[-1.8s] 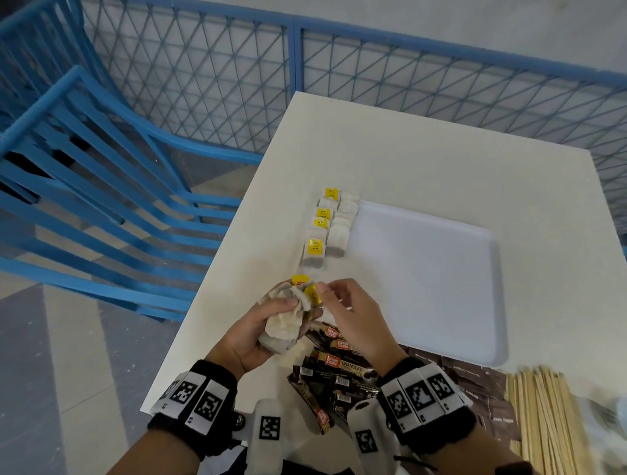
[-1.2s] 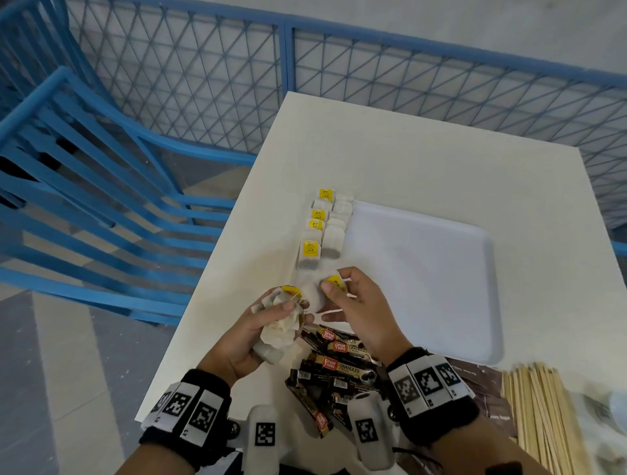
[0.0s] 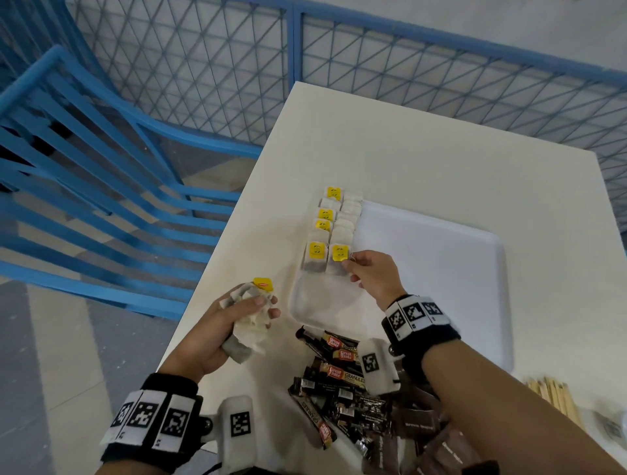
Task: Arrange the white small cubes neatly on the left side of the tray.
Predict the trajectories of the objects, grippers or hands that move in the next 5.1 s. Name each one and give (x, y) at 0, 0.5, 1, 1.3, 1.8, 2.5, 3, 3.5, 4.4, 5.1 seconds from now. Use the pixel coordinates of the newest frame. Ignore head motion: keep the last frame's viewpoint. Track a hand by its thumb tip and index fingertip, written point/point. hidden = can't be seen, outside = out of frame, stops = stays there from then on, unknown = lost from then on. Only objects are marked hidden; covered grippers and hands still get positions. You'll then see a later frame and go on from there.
bunch of white tea bags: (248, 321) (254, 319) (271, 321) (276, 328) (277, 321) (232, 329) (220, 341) (242, 336) (263, 325) (271, 341)
white tea bag with yellow tag: (261, 287) (265, 284) (284, 285) (299, 279) (293, 285) (351, 254) (312, 273) stops
white tea bag: hidden hidden hidden hidden hidden hidden hidden hidden (274, 336) (314, 306)
left hand: (270, 297)/(271, 289) (268, 296)/(275, 287) (292, 302)/(297, 281) (293, 303)/(299, 280) (295, 308)/(302, 289) (259, 315)/(259, 299) (240, 327)/(244, 304) (258, 316)/(264, 303) (278, 296)/(289, 300) (291, 318)/(301, 310)
right hand: (343, 260)/(347, 262) (341, 257)/(357, 248) (289, 288)/(287, 284) (306, 277)/(307, 281) (308, 278)/(308, 276) (355, 249)/(356, 244) (310, 273)/(315, 268) (313, 267)/(321, 256) (277, 321)/(274, 309) (315, 294)/(320, 288)

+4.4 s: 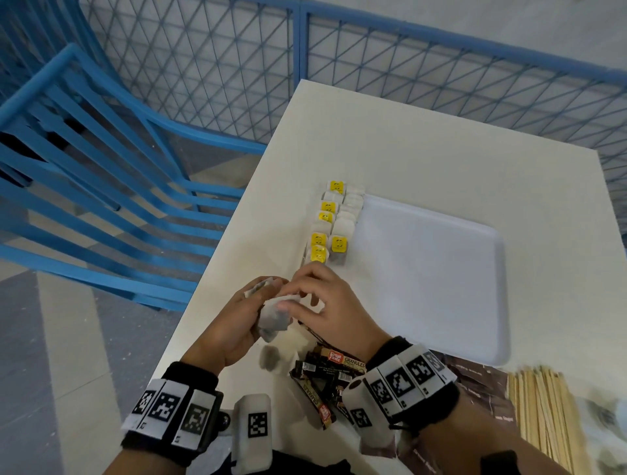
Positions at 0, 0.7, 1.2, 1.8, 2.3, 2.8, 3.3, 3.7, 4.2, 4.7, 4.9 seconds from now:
bunch of white tea bags: (266, 308) (274, 321) (269, 315) (268, 308) (242, 308) (239, 320) (267, 339) (265, 329) (258, 312) (267, 317) (268, 314)
white tea bag: (277, 313) (316, 289) (336, 269) (337, 260) stops
white tea bag: (275, 359) (275, 359) (275, 359) (275, 359) (275, 359) (282, 342) (305, 302) (296, 295) (320, 274) (312, 271) (312, 270)
left hand: (281, 280)/(291, 284) (293, 299)/(303, 293) (280, 297)/(294, 291) (275, 289)/(290, 284) (250, 284)/(261, 278) (252, 299)/(261, 298) (291, 335)/(304, 318) (283, 320)/(302, 303) (274, 300)/(279, 295) (278, 299)/(284, 300) (281, 292)/(285, 296)
right hand: (280, 302)/(278, 291) (317, 279)/(321, 273) (337, 274)/(338, 275) (335, 267)/(350, 259) (272, 340)/(281, 324) (278, 339)/(278, 327) (295, 300)/(296, 289) (301, 302)/(301, 289) (320, 286)/(324, 286) (314, 281)/(325, 277) (316, 279)/(320, 270)

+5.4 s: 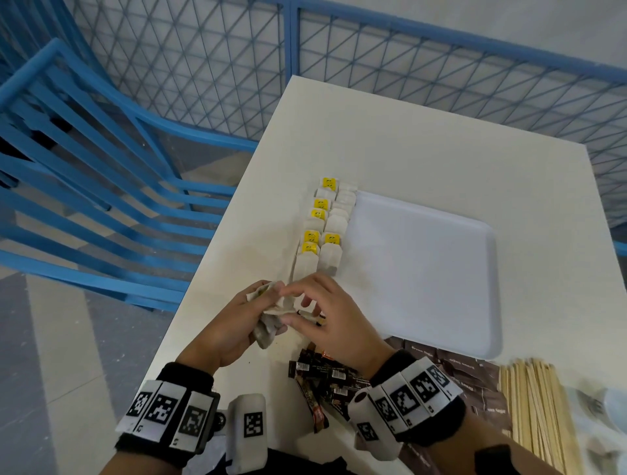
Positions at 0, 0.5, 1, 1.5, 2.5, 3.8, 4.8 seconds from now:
bunch of white tea bags: (267, 318) (261, 315) (246, 317) (249, 317) (255, 311) (261, 311) (244, 310)
white tea bag: (284, 309) (297, 293) (330, 280) (330, 270) hidden (327, 264) (327, 264)
left hand: (282, 282)/(288, 297) (274, 289)/(283, 294) (254, 290)/(265, 293) (256, 289)/(267, 293) (265, 279)/(275, 287) (278, 302)/(293, 286) (260, 295)/(270, 279)
right hand: (282, 314)/(278, 292) (311, 283)/(309, 285) (338, 271)/(339, 272) (330, 285)/(341, 280) (272, 290)/(276, 275) (295, 292)/(295, 285) (305, 287)/(304, 279)

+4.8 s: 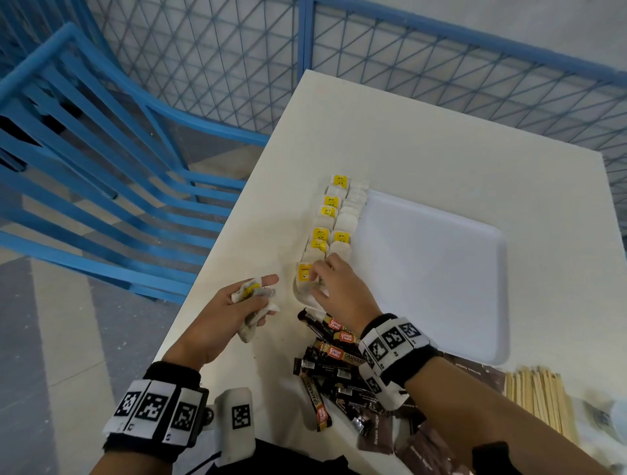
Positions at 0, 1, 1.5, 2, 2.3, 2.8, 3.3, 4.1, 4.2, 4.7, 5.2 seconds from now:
bunch of white tea bags: (253, 306) (264, 304) (262, 306) (271, 306) (267, 302) (252, 303) (264, 302) (271, 314) (270, 314) (268, 307) (267, 307)
white tea bag: hidden (284, 290) (299, 289) (306, 290) (301, 287) (332, 280) (330, 280) (335, 270) stops
white tea bag: hidden hidden hidden hidden hidden hidden hidden (293, 302) (295, 300) (311, 292) (299, 287)
white tea bag with yellow tag: hidden hidden hidden (274, 291) (269, 287) (249, 285) (261, 283) (276, 290) stops
left hand: (269, 291)/(279, 275) (278, 281)/(292, 278) (272, 275)/(287, 277) (295, 287)/(294, 299) (296, 287)/(295, 289) (266, 285)/(274, 283) (269, 284)/(280, 281) (292, 290)/(300, 296) (286, 291)/(299, 297) (289, 284)/(297, 295) (289, 286)/(289, 303)
right hand: (313, 284)/(312, 276) (280, 291)/(280, 274) (303, 283)/(306, 285) (308, 287)/(311, 260) (307, 290)/(307, 290) (336, 284)/(339, 282) (334, 277)/(350, 262) (297, 299)/(299, 294) (301, 296)/(302, 292) (315, 282)/(314, 278) (311, 280)/(295, 265)

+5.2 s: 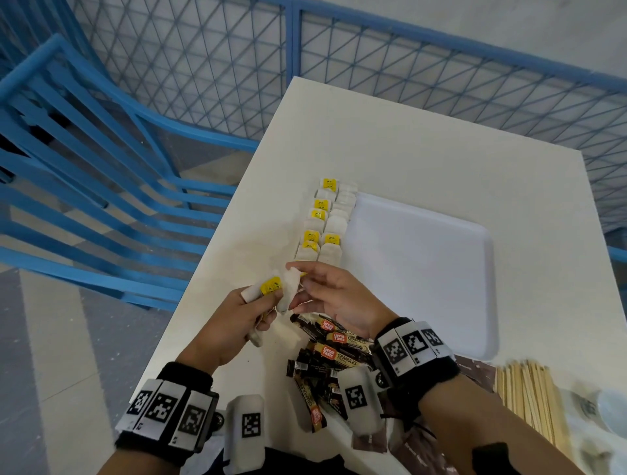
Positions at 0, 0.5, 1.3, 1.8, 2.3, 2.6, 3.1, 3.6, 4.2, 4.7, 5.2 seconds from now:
bunch of white tea bags: (259, 309) (246, 310) (242, 308) (257, 318) (253, 315) (256, 316) hidden hidden hidden hidden hidden
white tea bag: (289, 289) (299, 287) (299, 288) (301, 284) stops
white tea bag with yellow tag: (265, 288) (251, 289) (250, 286) (276, 282) (327, 274) (321, 293) hidden hidden hidden hidden hidden
white tea bag: hidden hidden hidden hidden hidden hidden (277, 311) (313, 293) (323, 287) stops
white tea bag with yellow tag: hidden hidden hidden hidden (256, 301) (258, 302) (273, 288) (267, 282) (307, 286) (299, 287) (300, 286)
left hand: (280, 288)/(281, 305) (269, 289)/(279, 296) (253, 282)/(269, 281) (277, 284)/(279, 287) (258, 299)/(269, 286) (261, 303)/(272, 289) (283, 289)/(279, 270) (269, 280)/(274, 266) (306, 292)/(304, 285) (305, 297)/(288, 280) (301, 305)/(296, 303)
right hand: (301, 281)/(286, 267) (305, 277)/(309, 275) (298, 279)/(304, 266) (282, 286)/(286, 291) (331, 271)/(329, 265) (322, 289)/(325, 283) (285, 295)/(291, 301) (308, 297)/(313, 297) (313, 294)/(319, 285) (318, 305)/(325, 272) (316, 299)/(329, 265)

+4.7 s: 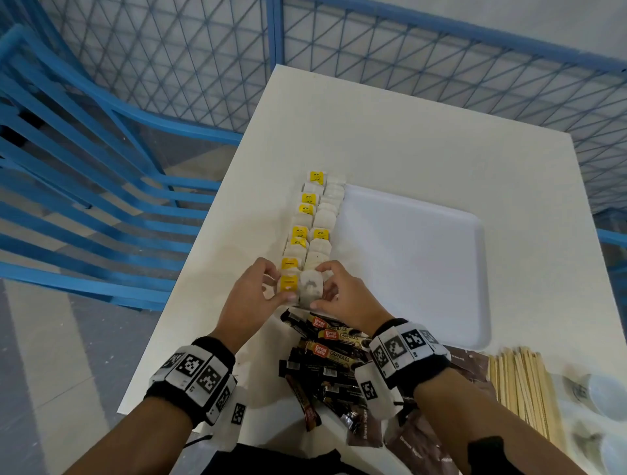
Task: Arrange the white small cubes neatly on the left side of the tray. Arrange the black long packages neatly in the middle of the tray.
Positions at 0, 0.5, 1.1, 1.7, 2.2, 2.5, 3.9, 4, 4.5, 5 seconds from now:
bunch of long black packages: (320, 363) (320, 363) (320, 363) (328, 374) (330, 386) (323, 400) (314, 350) (314, 349) (323, 313) (303, 295)
left hand: (295, 295)/(276, 279) (292, 304)/(287, 302) (295, 306)/(288, 305) (309, 362)/(320, 351) (305, 344)/(300, 339) (307, 331)/(302, 321) (283, 343)/(283, 348) (291, 342)/(286, 342) (326, 293)/(321, 296) (308, 286)/(314, 285)
right hand: (308, 303)/(315, 269) (307, 297)/(319, 261) (332, 286)/(337, 276) (340, 348)/(340, 329) (331, 338)/(341, 331) (298, 361)/(299, 350) (323, 348)/(334, 332) (326, 344)/(336, 333) (323, 297)/(326, 307) (319, 267)/(309, 271)

